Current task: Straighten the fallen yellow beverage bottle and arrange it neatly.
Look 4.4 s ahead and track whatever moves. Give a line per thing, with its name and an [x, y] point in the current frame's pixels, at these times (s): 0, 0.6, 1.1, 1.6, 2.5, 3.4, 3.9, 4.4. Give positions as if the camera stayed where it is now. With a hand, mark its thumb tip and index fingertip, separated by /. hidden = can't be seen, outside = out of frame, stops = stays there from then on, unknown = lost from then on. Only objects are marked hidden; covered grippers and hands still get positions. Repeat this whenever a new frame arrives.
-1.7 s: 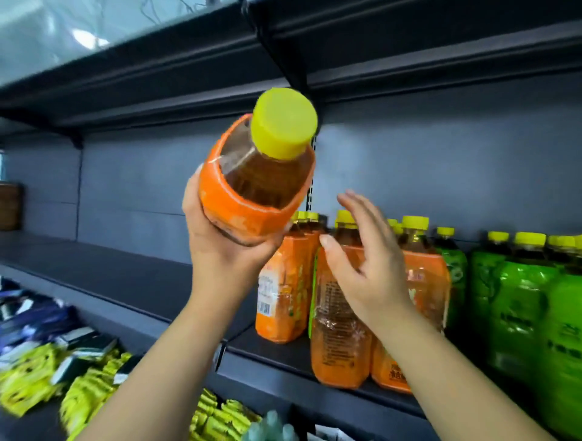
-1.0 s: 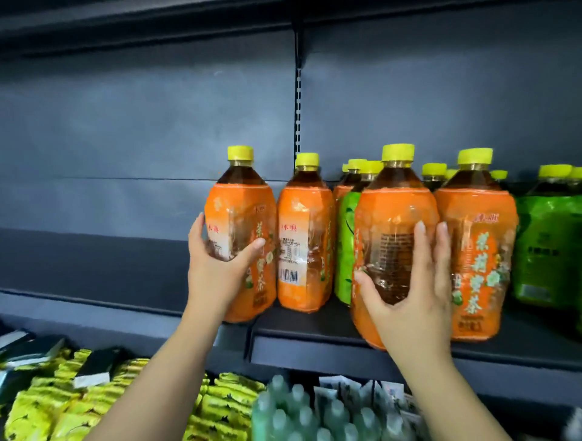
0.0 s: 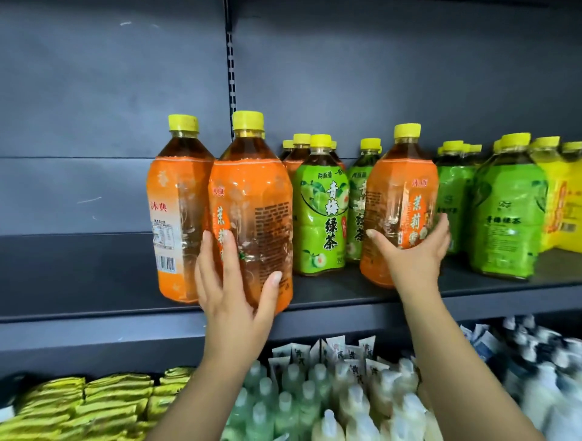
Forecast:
orange tea bottle with yellow cap: [250, 223] [259, 212] [261, 214] [268, 214] [258, 215] [253, 218] [265, 227] [328, 209]
orange tea bottle with yellow cap: [400, 209] [325, 220] [336, 218] [347, 210] [346, 209] [349, 215] [368, 202] [382, 191]
green tea bottle with yellow cap: [320, 211] [320, 211] [379, 206] [393, 203] [404, 181] stops
left hand: [277, 273]/[228, 225] [326, 265]/[282, 225] [362, 262]/[283, 220] [362, 232]/[286, 197] [361, 232]/[285, 207] [308, 231]/[213, 209] [319, 240]/[227, 198] [359, 221]/[308, 190]
right hand: [367, 228]/[436, 208] [334, 216]/[345, 202] [359, 193]/[390, 183] [379, 193]/[412, 184] [333, 212]/[322, 216] [323, 231]/[345, 192] [339, 204]/[388, 192] [380, 200]/[368, 196]

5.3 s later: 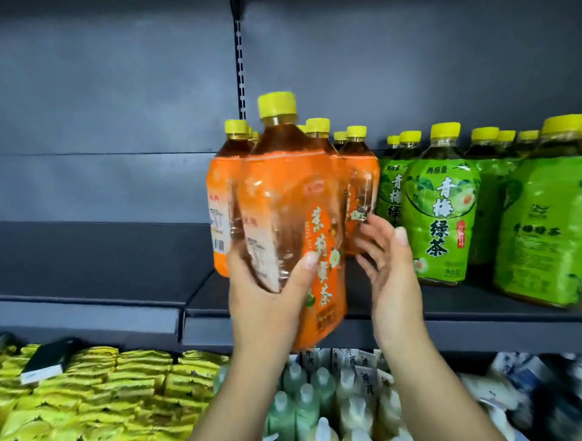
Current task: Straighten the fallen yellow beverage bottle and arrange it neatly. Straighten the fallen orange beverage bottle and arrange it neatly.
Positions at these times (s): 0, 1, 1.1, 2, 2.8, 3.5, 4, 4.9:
orange tea bottle with yellow cap: [291, 232] [365, 227] stops
orange tea bottle with yellow cap: [227, 200] [227, 200] [227, 200] [227, 200] [238, 212] [260, 218] [264, 219] [278, 217]
orange tea bottle with yellow cap: hidden hidden hidden hidden hidden [226, 193] [221, 189] [243, 191]
green tea bottle with yellow cap: [544, 218] [544, 218] [544, 218] [565, 210] [485, 187] hidden hidden hidden
left hand: [315, 266]/[263, 232] [411, 275]/[407, 242] [455, 291]/[453, 260] [469, 263]/[454, 230] [256, 192]/[215, 149] [216, 167]/[211, 156] [222, 185]/[237, 170] [243, 190]/[251, 176]
right hand: [396, 220]/[360, 211] [452, 277]/[446, 269] [509, 282]/[522, 268] [513, 257]/[558, 220] [255, 126]/[278, 107] [232, 134]/[243, 137] [229, 135]/[246, 137] [241, 140]/[260, 132]

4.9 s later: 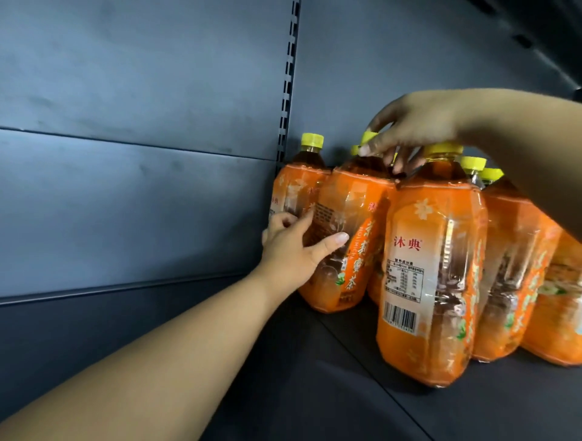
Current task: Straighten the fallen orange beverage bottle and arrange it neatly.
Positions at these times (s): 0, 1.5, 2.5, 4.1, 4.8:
orange tea bottle with yellow cap: [559, 296] [559, 296] [559, 296] [559, 296] [558, 257]
orange tea bottle with yellow cap: [509, 273] [509, 273] [509, 273] [448, 253] [460, 251]
orange tea bottle with yellow cap: [432, 273] [397, 254] [417, 258] [457, 264] [519, 264]
orange tea bottle with yellow cap: hidden [456, 192] [403, 235] [410, 177] hidden
left hand: [340, 229]/[313, 201] [331, 226]/[311, 203] [432, 151]/[398, 152] [448, 129]/[429, 158] [487, 159]/[463, 152]
right hand: [353, 152]/[359, 142] [366, 270]/[447, 209] [407, 166]/[404, 166] [423, 156]/[429, 163] [537, 174]/[528, 184]

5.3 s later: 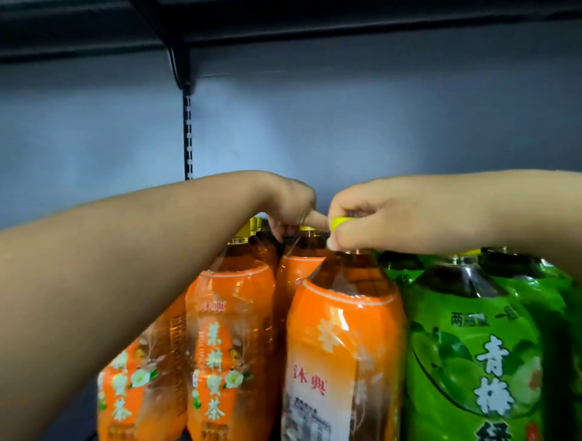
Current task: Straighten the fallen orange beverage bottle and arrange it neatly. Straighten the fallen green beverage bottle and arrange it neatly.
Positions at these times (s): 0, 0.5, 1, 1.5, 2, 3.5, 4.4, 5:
orange tea bottle with yellow cap: [319, 372] [329, 356] [325, 356] [325, 353] [333, 370] [352, 286] stops
orange tea bottle with yellow cap: [301, 316] [306, 306] [302, 310] [303, 302] [285, 310] hidden hidden hidden
green tea bottle with yellow cap: [473, 359] [473, 359] [473, 359] [473, 359] [473, 359] [473, 359] outside [295, 422]
green tea bottle with yellow cap: outside outside outside outside outside outside outside [456, 430]

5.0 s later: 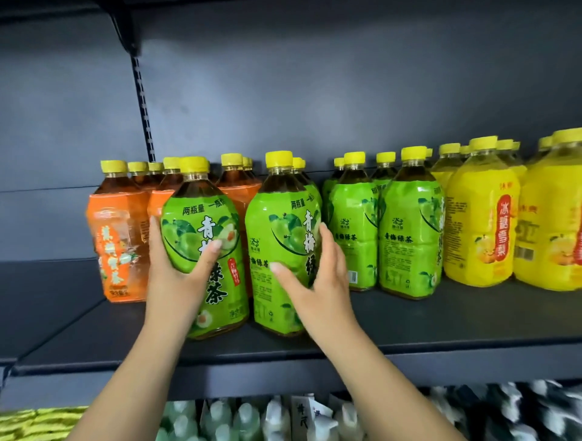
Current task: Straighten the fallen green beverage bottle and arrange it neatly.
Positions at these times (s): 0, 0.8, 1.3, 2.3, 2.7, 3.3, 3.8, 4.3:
green tea bottle with yellow cap: [412, 229] [446, 228] [469, 227] [499, 234] [551, 262] stops
green tea bottle with yellow cap: [353, 227] [347, 224] [367, 228] [407, 242] [461, 241] [467, 241] stops
green tea bottle with yellow cap: [384, 182] [384, 182] [384, 182] [384, 182] [384, 182] [385, 214] [381, 217] [347, 214]
left hand: [216, 237]/[152, 208] [366, 228]/[313, 209] [388, 233]/[330, 208] [431, 257]/[358, 202] [498, 255]/[408, 204] [401, 227]/[364, 214] [394, 253]/[364, 228] [373, 241]/[316, 217]
right hand: [273, 258]/[322, 213] [415, 227]/[432, 214] [443, 228]/[471, 207] [478, 239]/[514, 210] [487, 165]/[516, 123] [465, 178]/[478, 168] [472, 182]/[478, 169] [471, 180]/[482, 168]

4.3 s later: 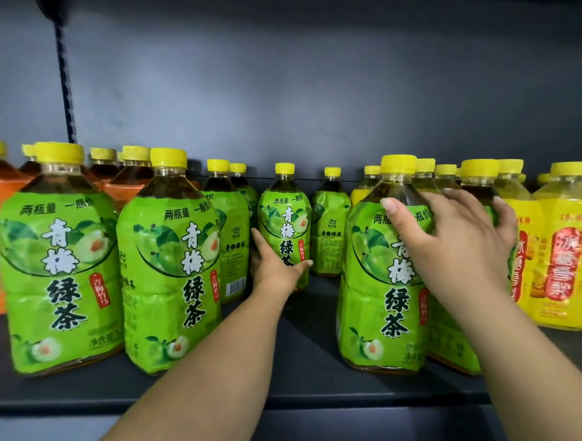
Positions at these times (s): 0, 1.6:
left hand: [308, 259]/[251, 227] [326, 245]/[308, 241]

